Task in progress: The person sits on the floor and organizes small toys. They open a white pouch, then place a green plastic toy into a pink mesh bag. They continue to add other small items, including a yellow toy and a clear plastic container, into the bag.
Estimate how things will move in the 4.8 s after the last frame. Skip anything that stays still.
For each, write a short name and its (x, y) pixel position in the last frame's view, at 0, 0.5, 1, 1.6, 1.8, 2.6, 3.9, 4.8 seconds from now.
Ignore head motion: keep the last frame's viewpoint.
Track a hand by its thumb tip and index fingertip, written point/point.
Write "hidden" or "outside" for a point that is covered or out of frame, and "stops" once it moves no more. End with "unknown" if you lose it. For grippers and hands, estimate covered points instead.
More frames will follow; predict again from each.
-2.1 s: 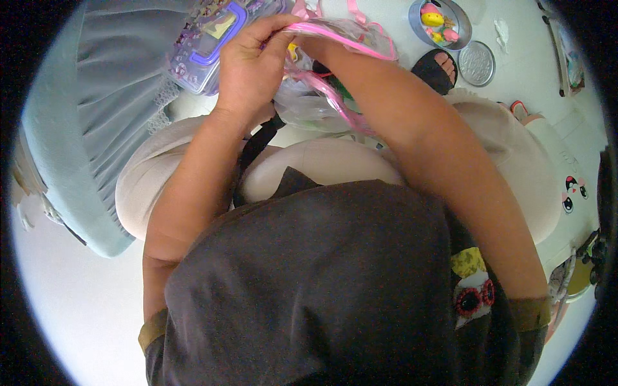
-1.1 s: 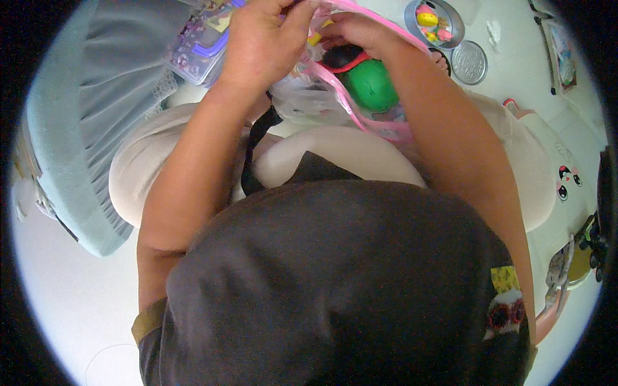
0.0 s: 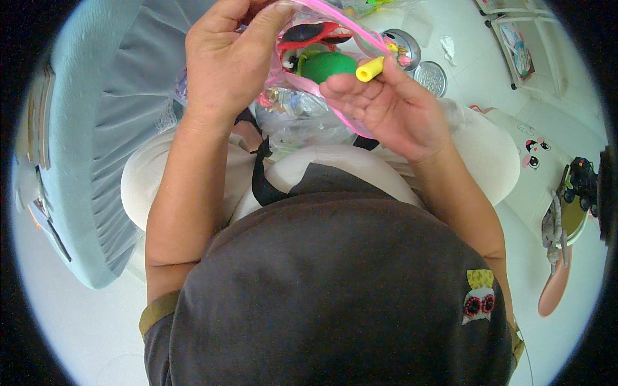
clear bag with pink trim: (328, 63) (353, 68) (358, 85) (361, 102) (363, 103) (375, 115) (382, 120) (386, 107)
green plastic ball toy: (328, 68) (347, 92) (355, 113) (378, 119) (382, 125) (380, 129) (380, 131) (362, 104)
yellow plastic tube: (372, 69) (333, 47) hidden hidden hidden hidden hidden hidden
left hand: (282, 7)/outside (277, 12)/(281, 2) (304, 26)/(314, 8) (299, 43)/(308, 25) (304, 46)/(312, 31) (333, 56)/(343, 41) (337, 85)/(350, 70) (334, 81)/(348, 69)
right hand: (397, 55)/(351, 59) (338, 58)/(323, 52) (274, 51)/(268, 47) (297, 90)/(285, 55) (309, 101)/(295, 58) (303, 81)/(299, 79) (291, 110)/(284, 99) (303, 109)/(301, 85)

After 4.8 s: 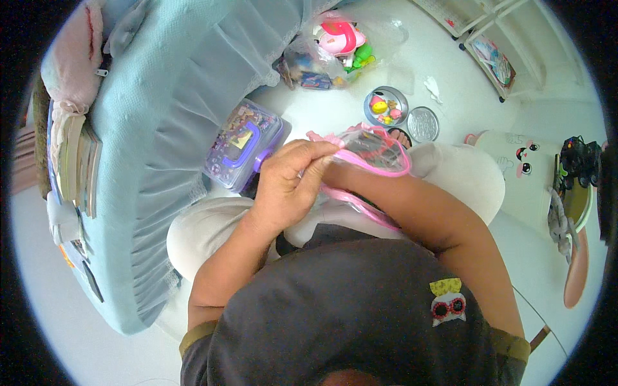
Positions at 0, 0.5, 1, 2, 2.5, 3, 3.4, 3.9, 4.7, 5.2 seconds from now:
clear bag with pink trim: (365, 172) (328, 164) (319, 155) (338, 161) (355, 164) (339, 176) (318, 164) (323, 180) (309, 195) (314, 194)
green plastic ball toy: (343, 176) (331, 166) (326, 158) (338, 159) (348, 156) (281, 161) (298, 183) (302, 194) (287, 205) (284, 210)
small pink block: hidden (357, 171) hidden hidden hidden hidden (398, 144) (404, 168) (391, 192) hidden
red-trimmed black and white fabric toy: hidden (307, 150) (295, 141) (326, 132) (357, 146) (347, 158) (338, 168) (327, 181) (305, 194) (310, 199)
left hand: (324, 160)/(333, 149) (287, 133)/(291, 119) (237, 127)/(235, 108) (254, 125)/(250, 112) (337, 170)/(336, 157) (371, 143)/(370, 133) (334, 152)/(331, 149) (332, 134)/(341, 119) (321, 179)/(326, 154) (331, 162)/(337, 147)
right hand: (311, 180)/(307, 160) (358, 173)/(349, 170) (393, 144)/(401, 138) (443, 131)/(439, 147) (430, 131)/(427, 148) (410, 134)/(405, 148) (383, 111)/(380, 125) (385, 136)/(385, 152) (370, 170)/(376, 182) (374, 179)/(388, 189)

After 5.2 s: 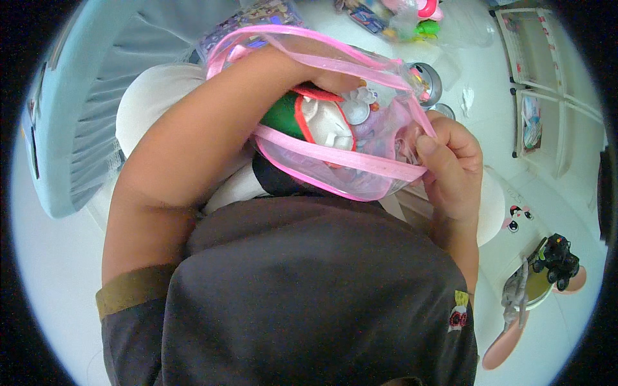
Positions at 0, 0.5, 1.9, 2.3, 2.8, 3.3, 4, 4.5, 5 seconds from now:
clear bag with pink trim: (333, 116) (329, 122) (339, 128) (319, 91) (309, 81) (313, 80) (307, 86) (310, 69) (314, 79)
green plastic ball toy: (283, 116) (280, 121) (306, 134) (293, 105) (283, 80) (275, 64) (287, 91) (292, 81) (297, 72)
small red toy piece: hidden hidden hidden hidden hidden hidden (335, 84) (342, 74) (377, 77)
red-trimmed black and white fabric toy: (324, 120) (319, 125) (335, 134) (308, 93) (307, 90) (310, 96) (314, 92) (319, 84) (324, 76)
left hand: (353, 96)/(365, 85) (353, 105)/(367, 104) (378, 107)/(399, 102) (342, 75)/(354, 69) (321, 82)/(326, 77) (329, 86)/(332, 83) (332, 85)/(335, 83) (342, 78)/(340, 83) (324, 108)/(318, 107)
right hand: (419, 140)/(426, 161) (410, 155)/(418, 171) (403, 170)/(406, 174) (370, 94)/(371, 106) (346, 90)/(350, 100) (349, 97)/(352, 106) (356, 93)/(365, 99) (348, 71)/(347, 77) (383, 62)/(369, 69)

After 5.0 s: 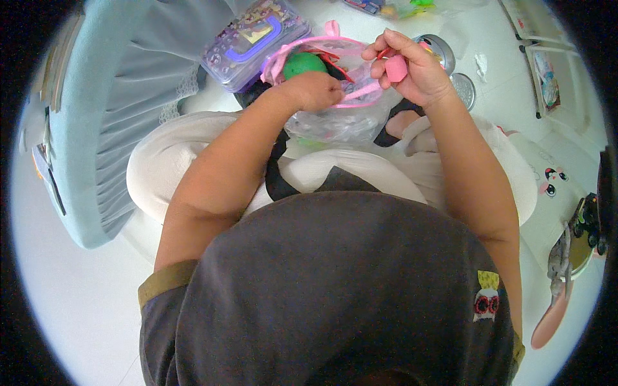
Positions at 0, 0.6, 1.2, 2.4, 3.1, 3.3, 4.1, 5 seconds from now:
clear bag with pink trim: (323, 69) (328, 77) (335, 79) (331, 79) (338, 84) (342, 87) (342, 83) (334, 86)
green plastic ball toy: (305, 67) (325, 69) (328, 67) (338, 70) (354, 89) (355, 87) (362, 81) (354, 89)
red-trimmed black and white fabric toy: (333, 65) (353, 75) (354, 79) (360, 85) hidden hidden hidden hidden
left hand: (341, 96)/(334, 97) (306, 100)/(304, 91) (313, 52)/(316, 59) (322, 54)/(319, 68) (354, 60)/(359, 73) (354, 59)/(360, 71) (351, 62)/(355, 76) (329, 65)/(320, 66)
right hand: (387, 36)/(375, 47) (371, 118)/(367, 99) (377, 116)/(369, 111) (368, 118)/(366, 113) (356, 94)/(353, 69) (351, 94)/(343, 71) (361, 98)/(355, 71) (367, 94)/(361, 77)

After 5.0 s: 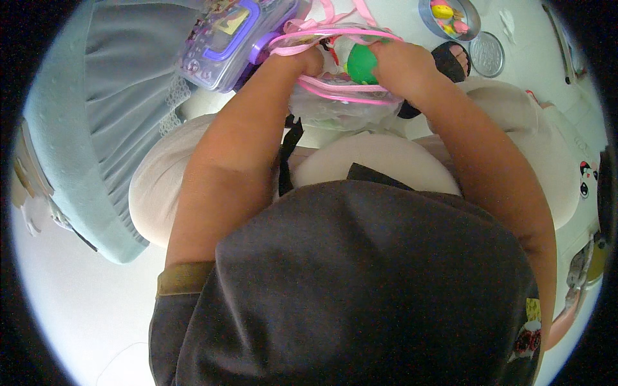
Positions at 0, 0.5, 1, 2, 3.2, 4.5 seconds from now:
clear bag with pink trim: (340, 62) (340, 63) (339, 63) (343, 66) (359, 69) (350, 69)
green plastic ball toy: (364, 64) (361, 64) (361, 63) (361, 64) (367, 76) (368, 69)
left hand: (330, 36)/(319, 38) (326, 43)/(317, 44) (328, 40)/(319, 38) (353, 56)/(348, 52) (364, 35)/(357, 27) (324, 59)/(327, 42)
right hand: (381, 70)/(371, 49) (381, 68)/(370, 52) (376, 70)/(366, 51) (379, 67)/(376, 48) (376, 79)/(362, 51) (367, 67)/(372, 53)

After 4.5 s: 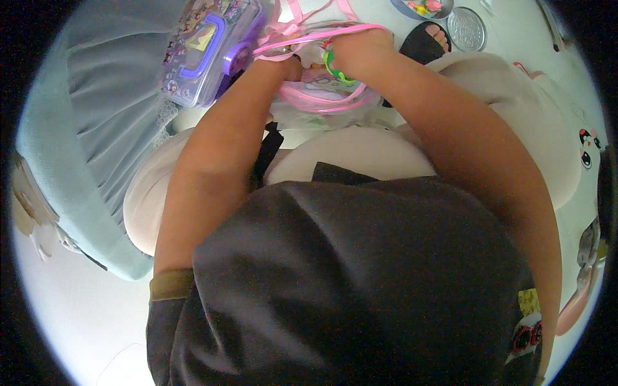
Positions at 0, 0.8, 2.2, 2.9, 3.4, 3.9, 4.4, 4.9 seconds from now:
clear bag with pink trim: (323, 66) (324, 65) (333, 74) (317, 60) (320, 49) (320, 49) (314, 56) (319, 50)
green plastic ball toy: (337, 63) (344, 61) (347, 67) (338, 63) (350, 59) (350, 59) (326, 52) (326, 50)
small pink block: hidden hidden hidden hidden (331, 48) (373, 27) (369, 23) (364, 19)
small red toy piece: hidden hidden hidden hidden hidden (352, 25) (348, 20) (343, 15)
small pale yellow toy piece: hidden hidden hidden hidden (304, 27) (322, 0) (338, 30) (335, 6)
left hand: (300, 60)/(301, 43) (317, 67)/(315, 52) (325, 70)/(327, 60) (304, 54)/(313, 48) (301, 28)/(315, 18) (265, 54)/(271, 34) (312, 98)/(300, 84) (294, 104)/(293, 82)
right hand: (340, 61)/(344, 45) (343, 56)/(352, 39) (348, 63)/(355, 43) (331, 51)/(331, 38) (293, 39)/(281, 32) (310, 18)/(305, 28) (328, 46)/(316, 28) outside/(298, 8)

